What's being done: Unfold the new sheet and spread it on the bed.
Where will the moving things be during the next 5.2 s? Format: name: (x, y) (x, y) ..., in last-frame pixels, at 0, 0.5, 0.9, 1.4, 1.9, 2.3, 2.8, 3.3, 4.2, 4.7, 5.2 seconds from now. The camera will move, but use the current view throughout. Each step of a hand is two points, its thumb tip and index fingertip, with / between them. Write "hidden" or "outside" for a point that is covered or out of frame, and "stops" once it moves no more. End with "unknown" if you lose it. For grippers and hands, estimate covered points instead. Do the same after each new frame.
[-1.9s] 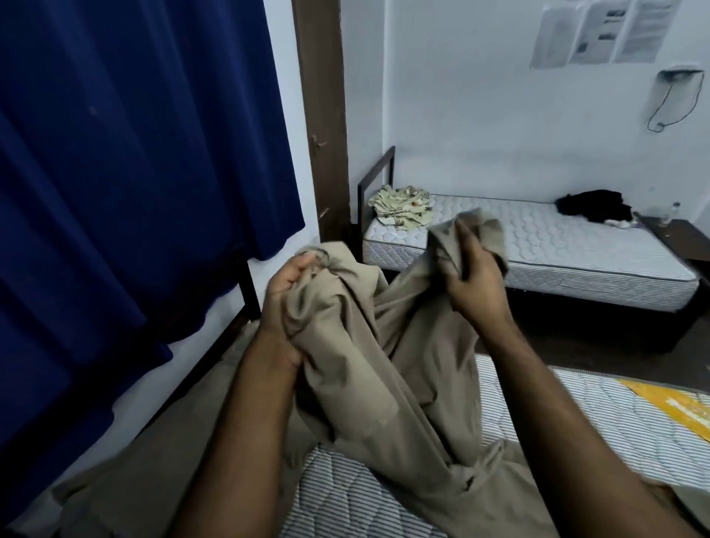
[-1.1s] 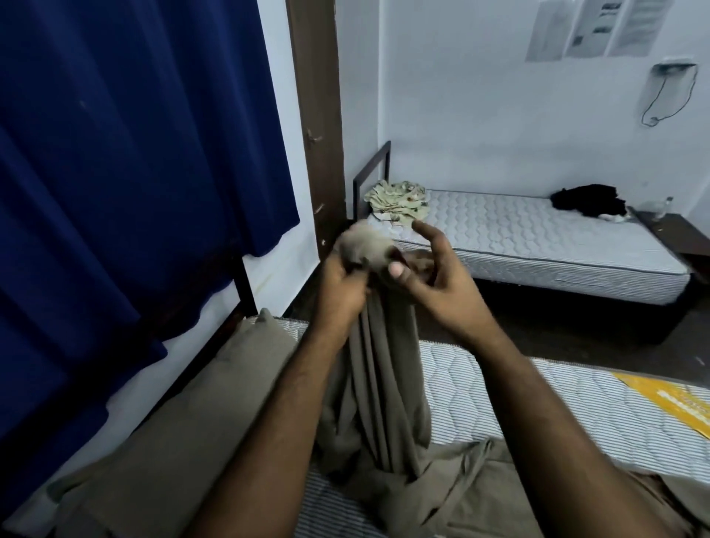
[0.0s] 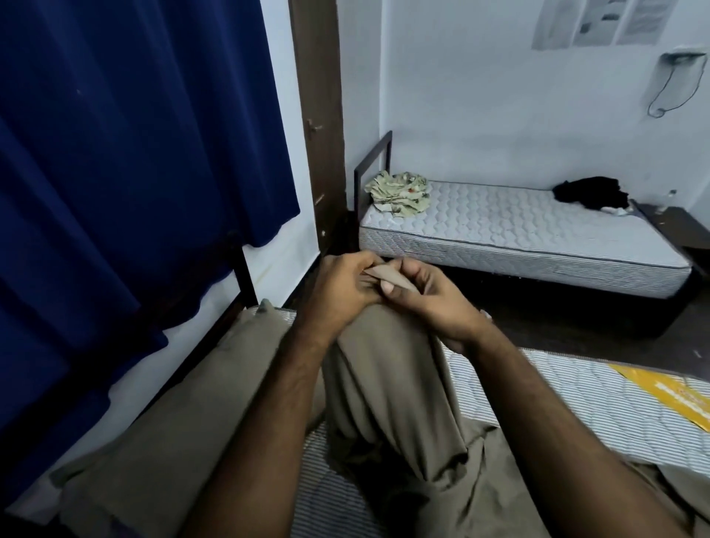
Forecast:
khaki bed sheet: (399, 422) (409, 415) (453, 434) (476, 433) (449, 420) (439, 420) (449, 438) (435, 434) (449, 409) (450, 432) (453, 434)
left hand: (393, 287)/(387, 260) (366, 260)/(353, 263) (421, 266)/(410, 275) (472, 272)/(442, 265) (441, 279)/(426, 274) (402, 250)/(400, 258) (469, 300)/(452, 290) (394, 225)/(398, 259) (388, 237)/(382, 244) (462, 278)/(449, 287) (438, 258)/(445, 249)
right hand: (380, 287)/(375, 282) (443, 292)/(445, 313) (409, 306)/(416, 298) (469, 253)/(485, 283) (458, 289)/(456, 271) (453, 290)/(466, 294) (452, 255)/(460, 281) (447, 323)/(455, 344) (519, 244)/(506, 241) (452, 278)/(466, 275) (456, 313)/(451, 321)

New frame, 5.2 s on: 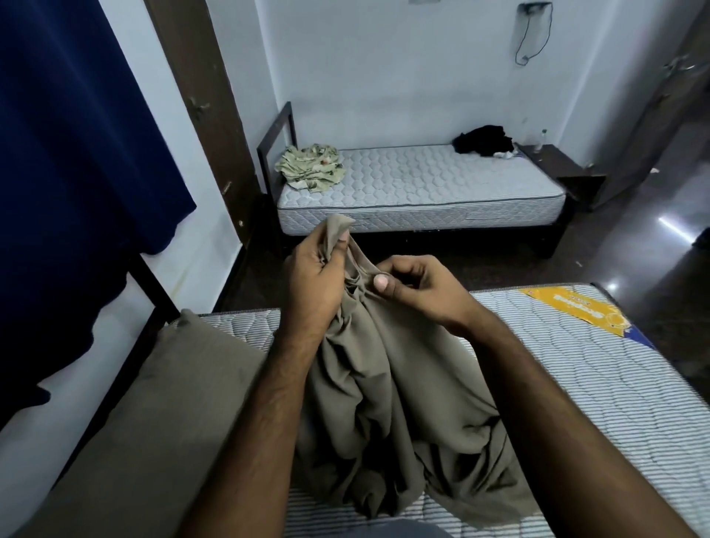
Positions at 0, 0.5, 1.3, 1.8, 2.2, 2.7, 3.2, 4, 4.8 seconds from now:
khaki bed sheet: (394, 399) (397, 393) (395, 406) (393, 401) (395, 396) (383, 396) (384, 398) (397, 335) (383, 347)
left hand: (346, 229)/(351, 218) (395, 249)/(379, 261) (399, 262)/(384, 264) (358, 239)/(351, 232) (408, 277)/(385, 262) (364, 227)/(365, 248) (374, 228)/(384, 236) (400, 254)/(371, 239) (424, 204)/(397, 173)
right hand: (375, 281)/(372, 290) (403, 234)/(405, 254) (408, 256)/(401, 266) (384, 303)/(400, 305) (407, 248)/(405, 259) (380, 293)/(396, 312) (393, 319)/(393, 324) (476, 94)/(466, 103) (379, 149)/(397, 169)

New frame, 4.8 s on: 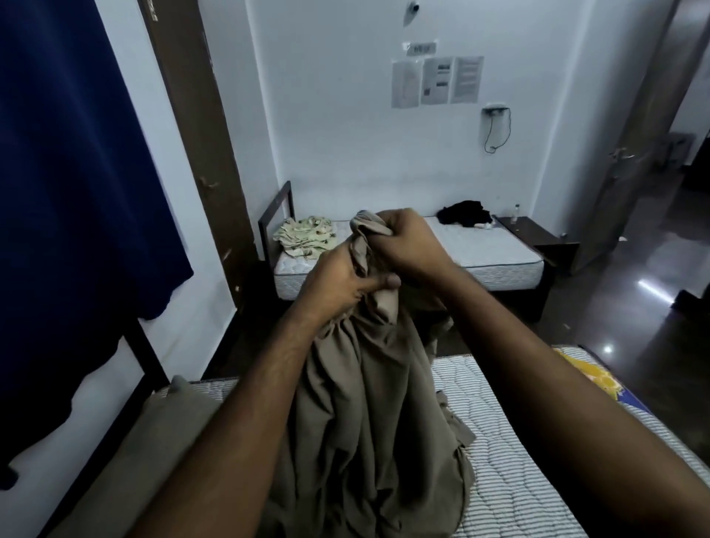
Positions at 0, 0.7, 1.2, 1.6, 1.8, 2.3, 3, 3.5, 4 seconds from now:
khaki bed sheet: (372, 405) (360, 383) (357, 389) (363, 390) (364, 417) (364, 443) (375, 496) (418, 508) outside
left hand: (403, 276)/(381, 250) (348, 242)/(345, 233) (333, 212)/(325, 237) (332, 234)/(317, 246) (347, 252)/(338, 262) (366, 403)/(346, 374) (354, 528)/(302, 489) (406, 516)/(392, 514) outside/(480, 522)
right hand: (365, 233)/(379, 248) (416, 208)/(401, 199) (402, 307)/(404, 310) (476, 242)/(468, 241) (407, 338)/(398, 325) (416, 356)/(409, 347) (422, 483)/(411, 433) (457, 516)/(464, 516) (574, 522)/(572, 515)

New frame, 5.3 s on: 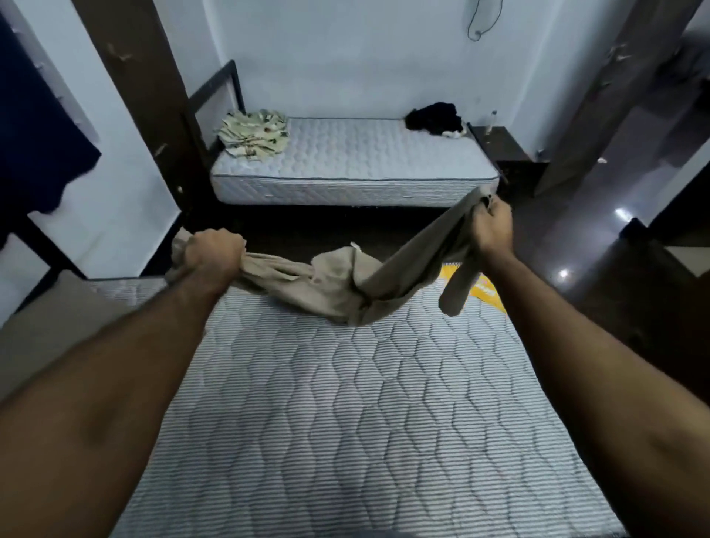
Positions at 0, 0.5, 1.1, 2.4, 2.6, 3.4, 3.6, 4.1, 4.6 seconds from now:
khaki bed sheet: (349, 283) (232, 384) (204, 417) (563, 446) (530, 451) (552, 434) (552, 422) (496, 412) (468, 405)
left hand: (236, 247)/(231, 254) (71, 419)/(75, 408) (110, 522)/(91, 487) outside outside outside outside outside (658, 469)/(677, 469)
right hand: (479, 198)/(471, 210) (304, 386)/(332, 403) unknown

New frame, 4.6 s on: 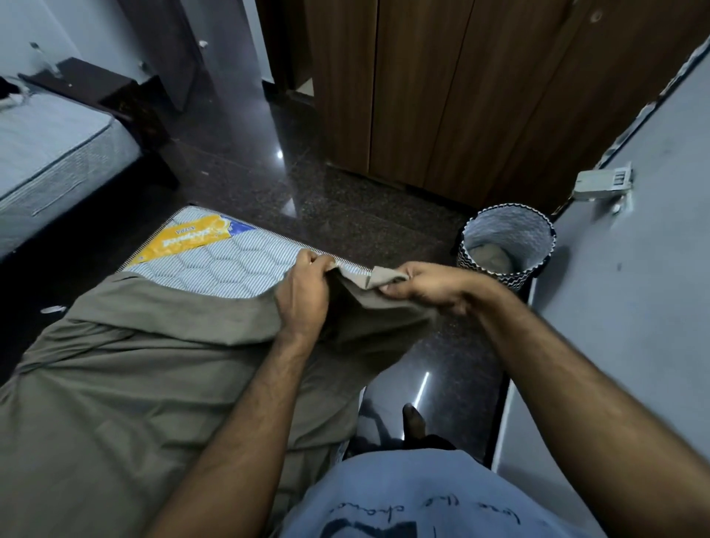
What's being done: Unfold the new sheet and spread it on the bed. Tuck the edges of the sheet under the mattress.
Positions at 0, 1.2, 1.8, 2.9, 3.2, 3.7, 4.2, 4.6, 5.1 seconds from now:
khaki bed sheet: (166, 388) (162, 424) (182, 398) (327, 302) (331, 296) (318, 310) (313, 318) (317, 311) (318, 310)
left hand: (322, 271)/(330, 259) (221, 397)/(221, 399) (229, 371)/(236, 361) (373, 271)/(352, 253) (374, 267)/(350, 249) (372, 261)/(346, 244) (388, 272)/(374, 277) (402, 290)/(400, 284) (399, 307)/(395, 293)
right hand: (381, 294)/(379, 304) (331, 403)/(329, 414) (358, 425)/(368, 437) (428, 306)/(429, 312) (434, 295)/(435, 293) (425, 296)/(429, 295) (388, 322)/(390, 312) (389, 303)/(394, 290) (387, 310)/(389, 301)

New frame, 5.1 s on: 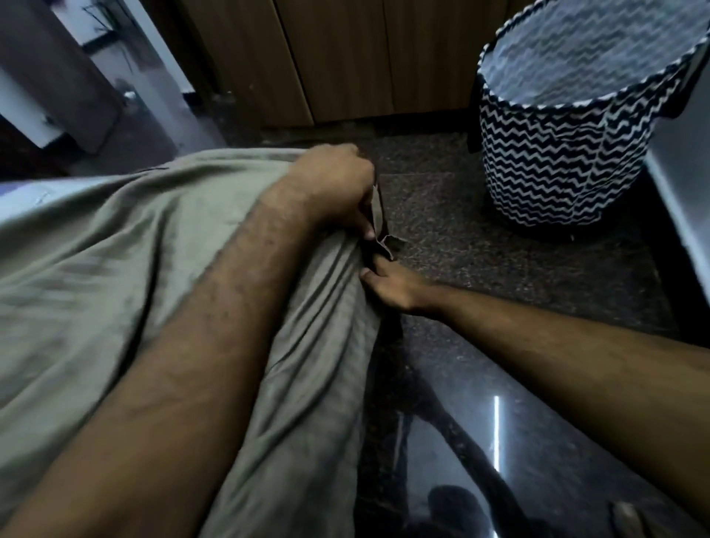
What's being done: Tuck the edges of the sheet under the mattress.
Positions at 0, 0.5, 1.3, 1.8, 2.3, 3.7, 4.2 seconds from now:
khaki bed sheet: (144, 300) (171, 390) (154, 432) (90, 519) outside (174, 448) (184, 395)
left hand: (373, 233)/(353, 202) (399, 431)/(364, 384) (429, 434)/(421, 433) (361, 531)/(365, 521) outside (403, 403)/(341, 378) (364, 397)/(365, 413)
right hand: (360, 269)/(364, 254) (392, 321)/(368, 307) (419, 368)/(410, 366) (391, 407)/(372, 399) outside/(313, 535) (382, 365)/(354, 342) (340, 331)/(354, 320)

